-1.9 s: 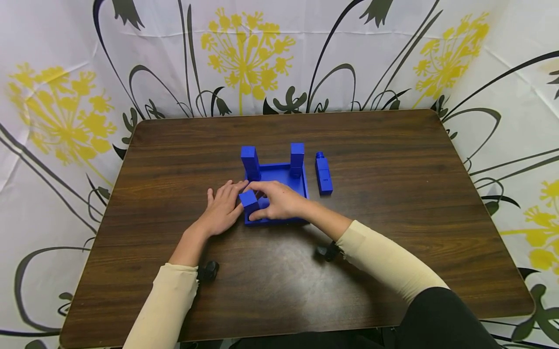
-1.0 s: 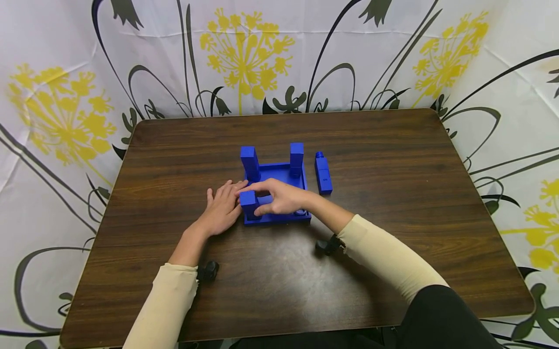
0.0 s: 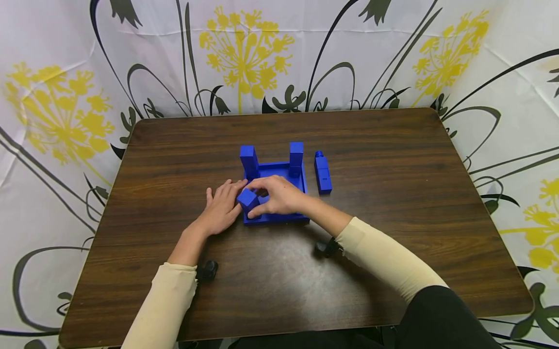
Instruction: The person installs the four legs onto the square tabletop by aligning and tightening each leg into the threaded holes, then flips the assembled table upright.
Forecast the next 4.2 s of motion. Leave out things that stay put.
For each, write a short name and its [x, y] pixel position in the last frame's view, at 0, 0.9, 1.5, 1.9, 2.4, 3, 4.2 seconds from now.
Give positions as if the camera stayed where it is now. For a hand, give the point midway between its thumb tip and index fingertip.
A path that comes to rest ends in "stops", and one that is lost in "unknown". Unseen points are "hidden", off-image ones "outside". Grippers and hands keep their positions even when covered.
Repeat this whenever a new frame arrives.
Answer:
right hand: [236, 204] [234, 205] [235, 201] [236, 203] [236, 202] [236, 204] [263, 189]

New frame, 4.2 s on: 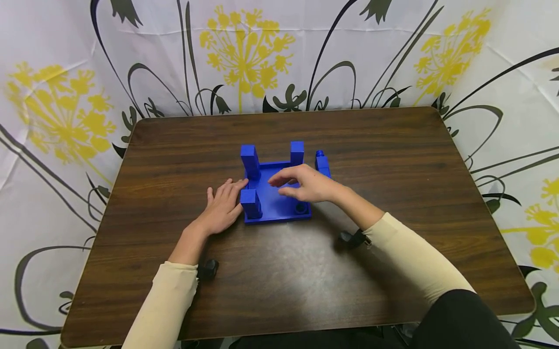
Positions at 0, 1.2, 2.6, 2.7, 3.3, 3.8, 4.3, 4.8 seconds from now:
blue table leg: [323, 169] [323, 173] [308, 179] [306, 182] [301, 195] stops
right hand: [264, 188] [313, 179] [294, 178] [292, 180] [287, 193] [289, 191] [288, 194] [287, 198]

